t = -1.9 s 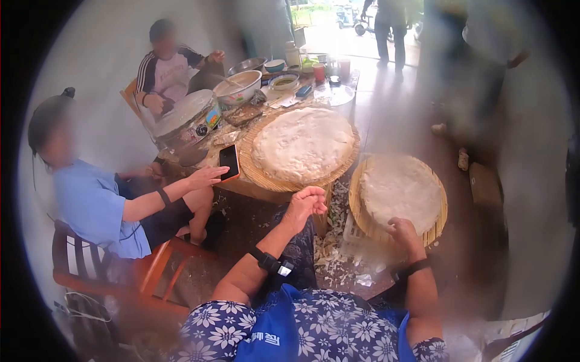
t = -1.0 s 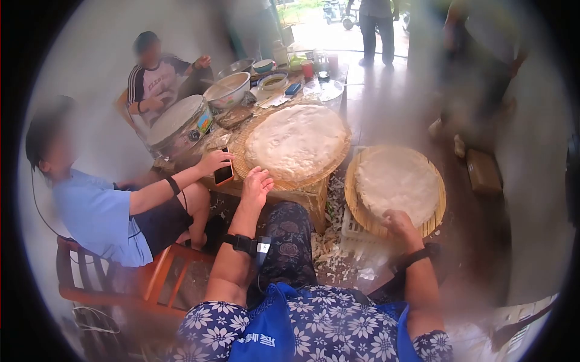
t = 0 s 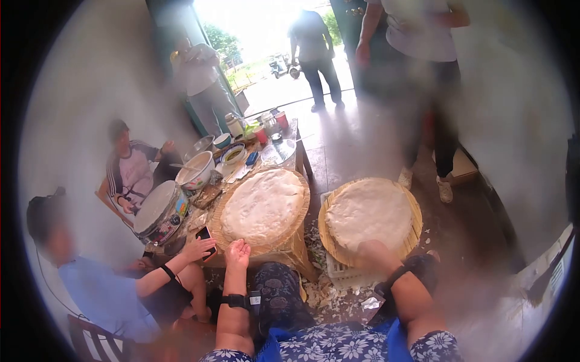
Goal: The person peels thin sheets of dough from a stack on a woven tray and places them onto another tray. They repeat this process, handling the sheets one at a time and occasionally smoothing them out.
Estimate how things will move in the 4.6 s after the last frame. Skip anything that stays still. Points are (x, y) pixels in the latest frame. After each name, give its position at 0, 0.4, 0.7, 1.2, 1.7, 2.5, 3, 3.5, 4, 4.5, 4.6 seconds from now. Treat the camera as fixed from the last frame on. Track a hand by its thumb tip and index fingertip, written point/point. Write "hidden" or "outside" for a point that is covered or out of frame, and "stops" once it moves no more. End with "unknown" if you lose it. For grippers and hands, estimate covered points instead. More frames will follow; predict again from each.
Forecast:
left hand: (238, 240)/(239, 238) (240, 240)/(238, 239) (244, 243)/(237, 238) (239, 238)/(234, 234) (237, 236)/(237, 234) (237, 218)/(239, 218) (241, 213)/(240, 212) (246, 219)/(245, 218) (245, 221)/(246, 220) (248, 218)/(247, 216) (248, 215)/(246, 213)
right hand: (360, 259)/(363, 254) (361, 258)/(364, 252) (360, 256)/(363, 249) (360, 255)/(363, 248) (360, 255)/(361, 249) (361, 256)/(362, 251) (357, 252)/(359, 246) (318, 207)/(316, 209) (299, 195)/(296, 198) (291, 189)/(294, 182) (293, 186)/(296, 179)

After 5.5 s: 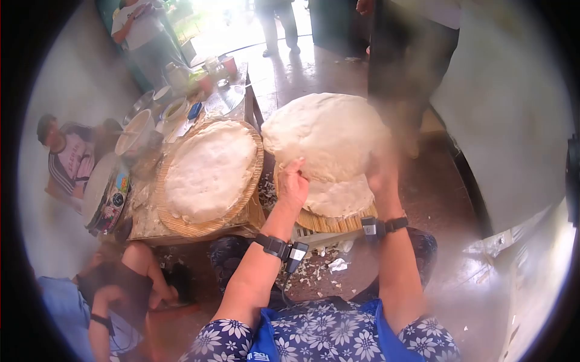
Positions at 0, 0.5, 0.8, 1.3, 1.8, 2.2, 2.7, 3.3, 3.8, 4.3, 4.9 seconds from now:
thin round dough sheet: (326, 136) (333, 172) stops
left hand: (302, 160)/(299, 153) (305, 196)/(306, 195) (306, 200)/(305, 199) (306, 203)/(298, 201) (292, 208)/(290, 204) (287, 203)/(289, 198) (292, 192)/(294, 189) (284, 192)/(287, 188) (279, 193)/(282, 188) (281, 193)/(284, 188) (281, 221)/(286, 210)
right hand: (374, 154)/(377, 142) (370, 189)/(373, 180) (370, 190)/(373, 187) (368, 192)/(379, 193) (374, 189)/(381, 188) (383, 166)/(386, 163) (363, 168)/(367, 163) (359, 178)/(362, 172) (336, 150)/(337, 142) (323, 147)/(327, 140) (343, 206)/(345, 196)

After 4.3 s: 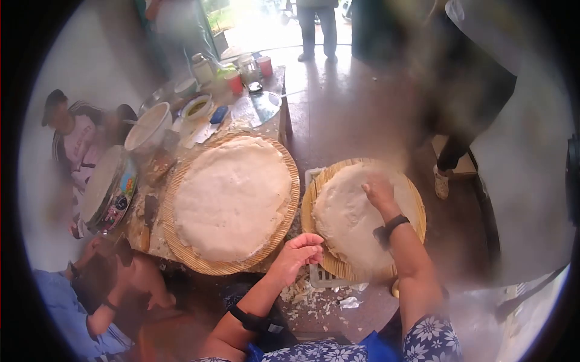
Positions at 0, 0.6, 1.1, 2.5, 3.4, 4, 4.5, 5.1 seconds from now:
left hand: (317, 248)/(320, 242) (312, 282)/(321, 270) (297, 291)/(303, 283) (292, 296)/(299, 286) (291, 292)/(297, 284) (292, 298)/(297, 289) (255, 295)/(261, 281) (256, 297)/(262, 282)
right hand: (364, 186)/(369, 178) (385, 276)/(388, 263) (360, 314)/(363, 305) unknown

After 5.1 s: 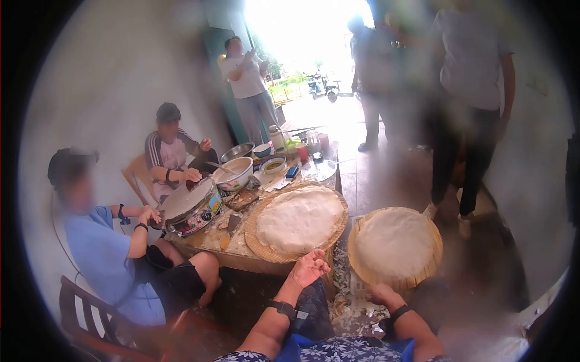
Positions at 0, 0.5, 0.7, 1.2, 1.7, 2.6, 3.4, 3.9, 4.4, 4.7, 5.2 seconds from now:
left hand: (317, 262)/(323, 253) (319, 262)/(324, 252) (318, 263)/(323, 252) (312, 264)/(317, 253) (315, 263)/(320, 253) (314, 263)/(319, 253) (314, 264)/(319, 253) (311, 263)/(315, 253) (268, 248)/(265, 241) (269, 249)/(265, 244) (274, 247)/(271, 241)
right hand: (368, 300)/(369, 294) (364, 298)/(365, 295) (367, 301)/(368, 297) (360, 301)/(361, 298) (359, 302)/(361, 297) (358, 302)/(360, 298) (361, 300)/(360, 299) (355, 298)/(358, 297) (360, 298)/(358, 298) (359, 297)/(360, 298) (363, 288)/(364, 288)

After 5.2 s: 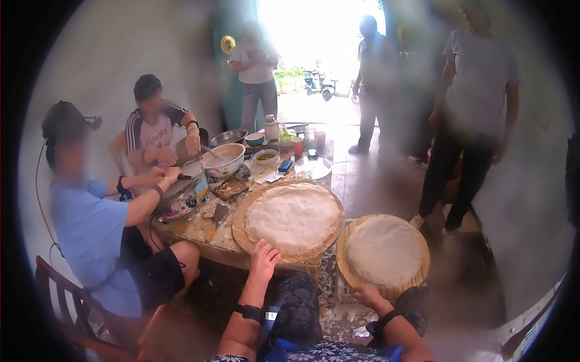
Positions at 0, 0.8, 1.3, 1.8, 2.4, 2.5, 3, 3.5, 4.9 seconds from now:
thin round dough sheet: (291, 217) (291, 217) (291, 217) (289, 217) (289, 212) (288, 209) (295, 213) (349, 214) (389, 250)
left hand: (267, 246)/(263, 239) (267, 247)/(265, 241) (260, 246)/(256, 239) (260, 243)/(257, 238) (259, 243)/(257, 238) (258, 242)/(257, 236) (260, 229)/(264, 229) (319, 229)/(318, 227) (366, 263)/(363, 263)
right hand: (354, 294)/(354, 294) (349, 232)/(346, 229) (335, 222)/(332, 224) (328, 217)/(327, 220) (315, 209)/(315, 209) (313, 204)/(312, 201) (330, 208)/(327, 203) (385, 212)/(381, 205) (411, 268)/(416, 271)

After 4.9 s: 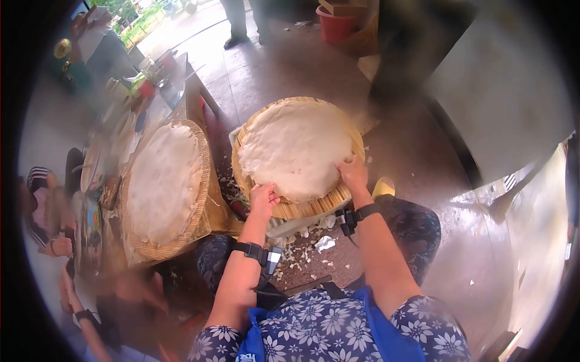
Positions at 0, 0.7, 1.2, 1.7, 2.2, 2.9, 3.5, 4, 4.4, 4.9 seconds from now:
thin round dough sheet: (164, 183) (164, 183) (164, 183) (164, 183) (164, 183) (164, 182) (161, 173) (168, 166) (180, 145) (262, 110)
left hand: (274, 183)/(270, 184) (276, 195)/(265, 179) (277, 197)/(271, 182) (231, 192)/(231, 177) (145, 250)/(142, 244) (138, 245)/(139, 238) (133, 220)/(132, 215) (148, 212)/(148, 208) (150, 196)/(149, 193) (219, 156)/(216, 152)
right hand: (338, 164)/(348, 164) (310, 104)/(315, 95) (303, 109)/(311, 103) (259, 141)/(261, 138) (185, 181)/(187, 175) (195, 160)/(196, 155) (193, 150)/(196, 154) (178, 145)/(190, 121) (190, 113)/(197, 89) (321, 87)/(323, 71)

